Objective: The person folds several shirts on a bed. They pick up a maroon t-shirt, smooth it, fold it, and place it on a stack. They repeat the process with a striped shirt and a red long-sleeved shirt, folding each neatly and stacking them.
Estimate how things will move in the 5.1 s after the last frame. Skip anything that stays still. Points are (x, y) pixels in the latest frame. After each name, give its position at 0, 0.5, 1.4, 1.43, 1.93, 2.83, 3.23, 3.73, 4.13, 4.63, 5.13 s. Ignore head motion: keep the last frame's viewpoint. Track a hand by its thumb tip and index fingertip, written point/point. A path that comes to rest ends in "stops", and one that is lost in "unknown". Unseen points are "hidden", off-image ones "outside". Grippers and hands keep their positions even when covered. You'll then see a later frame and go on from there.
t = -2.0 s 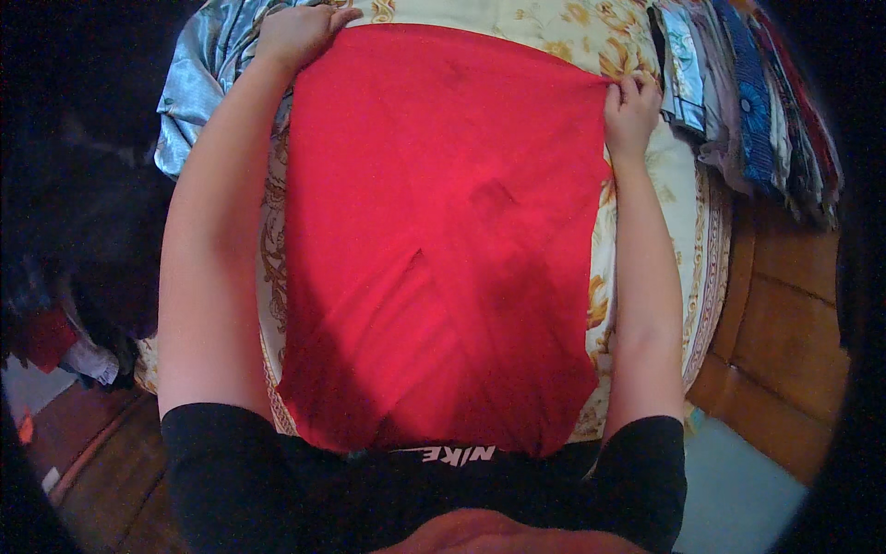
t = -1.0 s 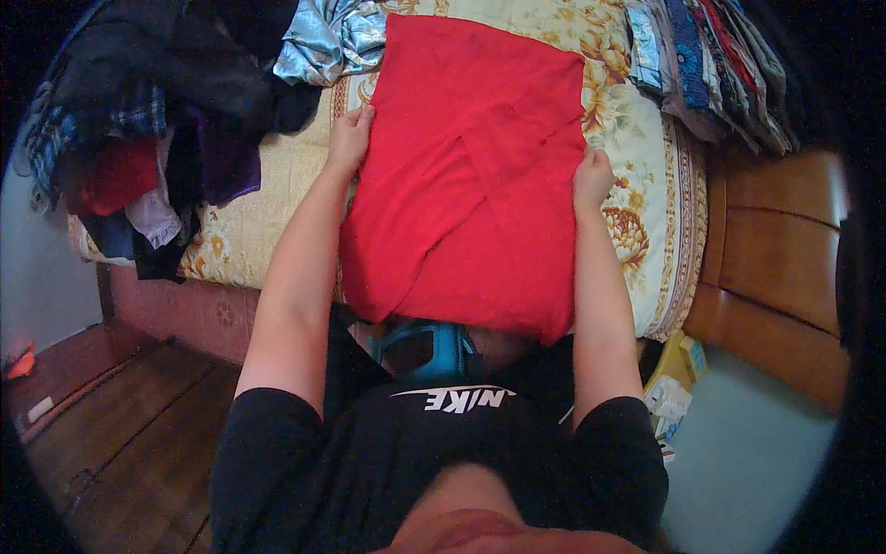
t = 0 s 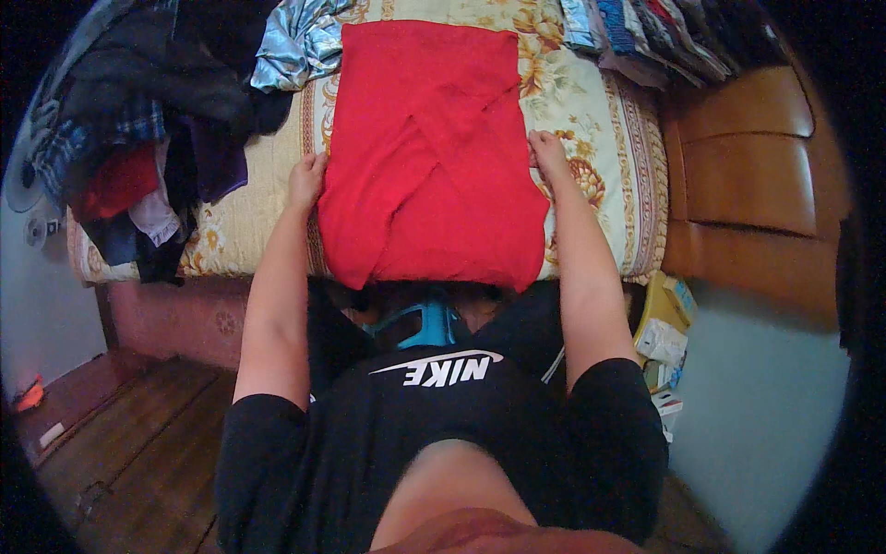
red long-sleeved shirt: (432, 155) (426, 159) (431, 162) (431, 164) (421, 199) (421, 152) (423, 151) (425, 158) (419, 177) (412, 190) (417, 175)
left hand: (323, 155)/(324, 164) (327, 210)/(316, 194) (342, 252)/(369, 237) (344, 254)/(371, 239) (321, 289)/(344, 279) (324, 216)/(311, 218) (340, 234)/(322, 208) (333, 237)/(341, 213) (334, 262)/(338, 253) (311, 201)/(312, 198) (322, 139)/(306, 147)
right hand: (528, 133)/(525, 144) (523, 174)/(536, 168) (533, 262)/(508, 240) (530, 262)/(505, 241) (533, 295)/(509, 283) (517, 217)/(525, 210) (504, 206)/(525, 198) (507, 248)/(511, 221) (528, 262)/(516, 245) (526, 203)/(522, 197) (512, 140)/(529, 141)

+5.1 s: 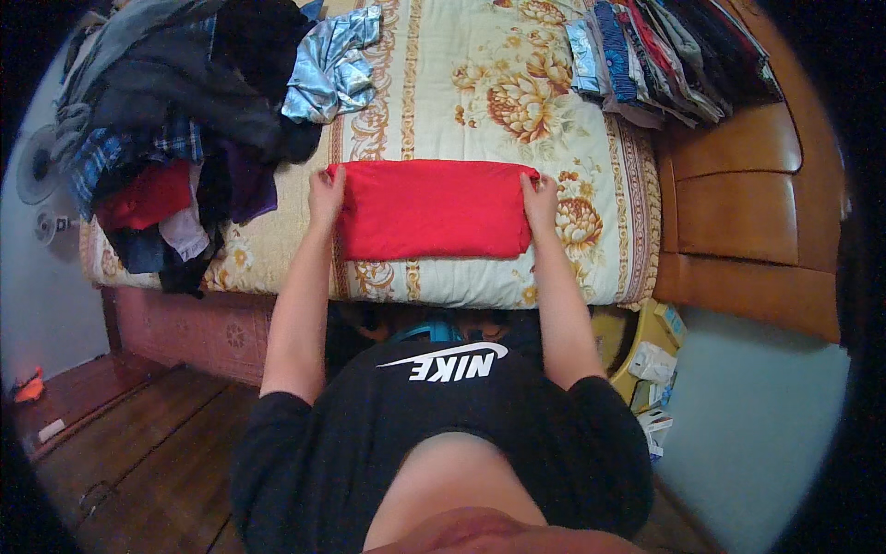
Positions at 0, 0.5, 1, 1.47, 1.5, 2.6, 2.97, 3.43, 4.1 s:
red long-sleeved shirt: (433, 209) (433, 230) (434, 235) (490, 227) (487, 228) (483, 229) (492, 228) (475, 236) (473, 240)
left hand: (346, 171)/(329, 176) (347, 241)/(345, 237) (357, 238)/(357, 231) (489, 226)/(479, 204) (496, 226)/(485, 204) (467, 253)/(444, 215) (468, 191)/(459, 166) (427, 273)/(453, 253) (448, 265)/(441, 227)
right hand: (520, 178)/(536, 179) (524, 228)/(527, 227) (431, 269)/(443, 233) (509, 247)/(490, 235) (516, 237)/(494, 227) (508, 217)/(539, 197) (522, 200)/(513, 196) (516, 268)/(512, 257) (498, 248)/(493, 237)

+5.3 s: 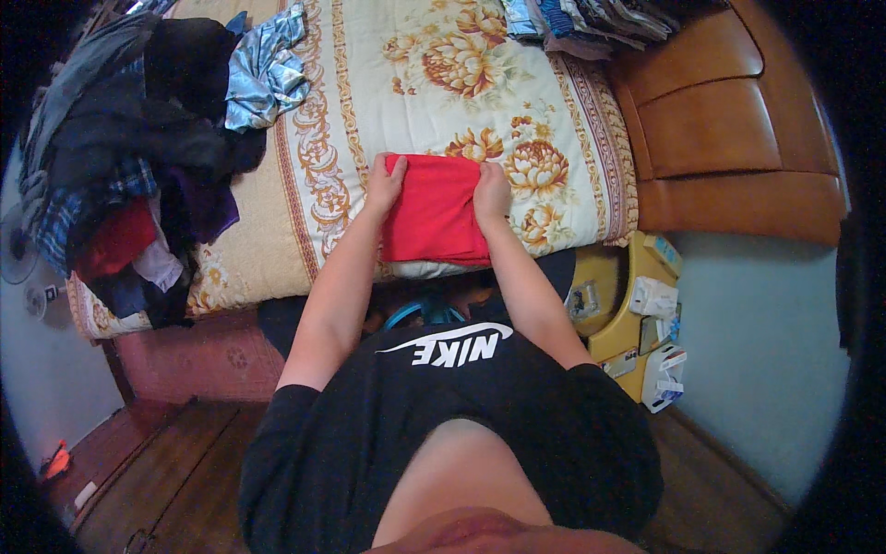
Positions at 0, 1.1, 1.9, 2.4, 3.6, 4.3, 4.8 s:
red long-sleeved shirt: (436, 208) (444, 207) (449, 218) (503, 189) hidden hidden hidden
left hand: (402, 158)/(393, 157) (413, 159)/(403, 155) (412, 219)/(424, 213) (470, 184)/(465, 159) (427, 193)/(413, 164) (417, 167)/(400, 145) (275, 103)/(271, 104)
right hand: (485, 167)/(486, 173) (465, 189)/(493, 167) (475, 212)/(464, 198) (574, 223)/(534, 190) unknown

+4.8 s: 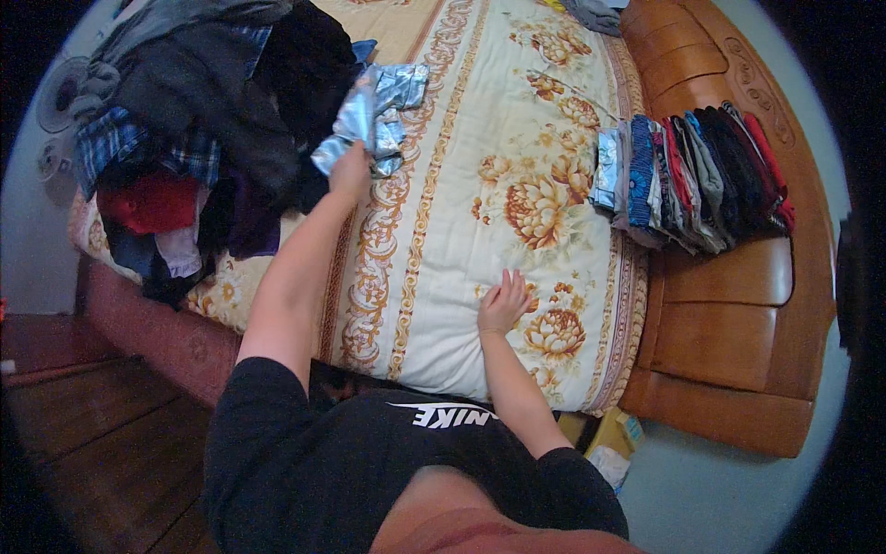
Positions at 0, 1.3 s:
shiny light blue satin garment: (368, 119) (428, 349)
left hand: (364, 158)/(359, 155) (436, 381)/(453, 369)
right hand: (497, 286)/(507, 270) (467, 374)/(494, 322)

